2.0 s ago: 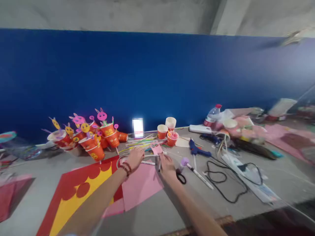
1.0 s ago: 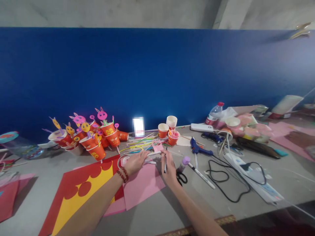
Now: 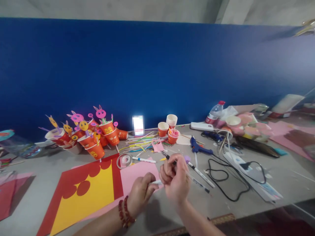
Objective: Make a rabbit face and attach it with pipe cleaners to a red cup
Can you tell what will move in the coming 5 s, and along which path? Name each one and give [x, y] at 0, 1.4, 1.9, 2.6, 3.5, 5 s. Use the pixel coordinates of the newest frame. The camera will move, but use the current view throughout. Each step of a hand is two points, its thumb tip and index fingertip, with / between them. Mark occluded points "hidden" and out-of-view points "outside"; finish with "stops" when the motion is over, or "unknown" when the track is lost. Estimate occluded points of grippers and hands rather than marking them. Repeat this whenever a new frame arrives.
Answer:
white marker with blue tip: [144, 160] [146, 155] [156, 162] [175, 173] [170, 183] [168, 182]
thin pen with black grip: [190, 177] [164, 165] stops
left hand: [154, 179]/[156, 183] [138, 152]/[139, 153] [146, 170]/[146, 176] [148, 193]/[150, 194] [148, 193]/[155, 187] [148, 192]/[156, 188]
right hand: [178, 153]/[170, 163] [160, 170]/[157, 171] [150, 158]/[150, 166] [169, 170]/[167, 171] [161, 183]/[162, 187] [160, 183]/[162, 188]

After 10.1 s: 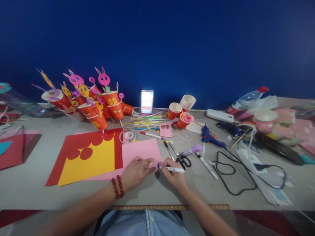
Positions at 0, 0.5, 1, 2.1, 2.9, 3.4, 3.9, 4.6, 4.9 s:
left hand: [150, 170]/[156, 168] [150, 170]/[156, 168] [146, 171]/[153, 168] [142, 171]/[150, 169] stops

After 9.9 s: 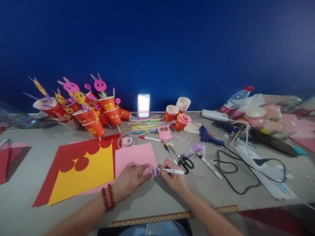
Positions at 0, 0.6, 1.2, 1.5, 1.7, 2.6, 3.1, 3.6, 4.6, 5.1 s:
white marker with blue tip: [172, 171] [172, 171] [173, 171] [176, 170] [177, 171] [183, 221] outside outside [142, 139] [142, 139]
black-handled scissors: [182, 160] [182, 160] [182, 160] [182, 160] [182, 160] [182, 160] [182, 160] [182, 160] [182, 162] [183, 170]
left hand: [143, 178]/[152, 174] [143, 177]/[152, 174] [144, 177]/[152, 174] [143, 177]/[152, 174] [142, 176]/[153, 173] [149, 204]/[161, 179] [152, 222]/[165, 202] [158, 228]/[167, 210] [143, 160]/[144, 155] [138, 177]/[146, 169]
right hand: [162, 169]/[163, 173] [162, 169]/[163, 174] [163, 170]/[164, 174] [164, 169]/[166, 174] [165, 167]/[167, 171] [157, 206]/[160, 204] [161, 214]/outside unknown

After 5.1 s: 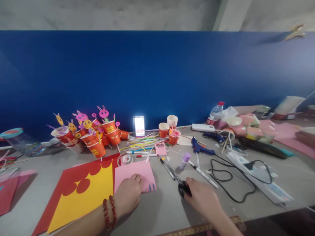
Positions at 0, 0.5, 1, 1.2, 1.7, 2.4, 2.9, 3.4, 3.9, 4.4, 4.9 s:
black-handled scissors: [181, 184] [192, 195] [174, 167] [170, 164] [167, 163] [153, 187] stops
large pink paper sheet: [134, 178] [143, 174] [142, 167] [150, 163] [134, 164] [121, 167] [120, 170] stops
left hand: [136, 193]/[144, 186] [138, 174]/[141, 172] [139, 182]/[148, 175] [136, 191]/[143, 185] [146, 177]/[147, 195] [137, 172]/[145, 179] [139, 173]/[146, 182] stops
right hand: [192, 191]/[189, 189] [198, 203]/[199, 203] [163, 172]/[164, 168] [156, 167]/[159, 159] [152, 167]/[157, 159] [149, 191]/[150, 196] [146, 190]/[149, 196] [145, 190]/[149, 196] [146, 190]/[149, 197] [147, 189]/[149, 198] [147, 190]/[151, 200]

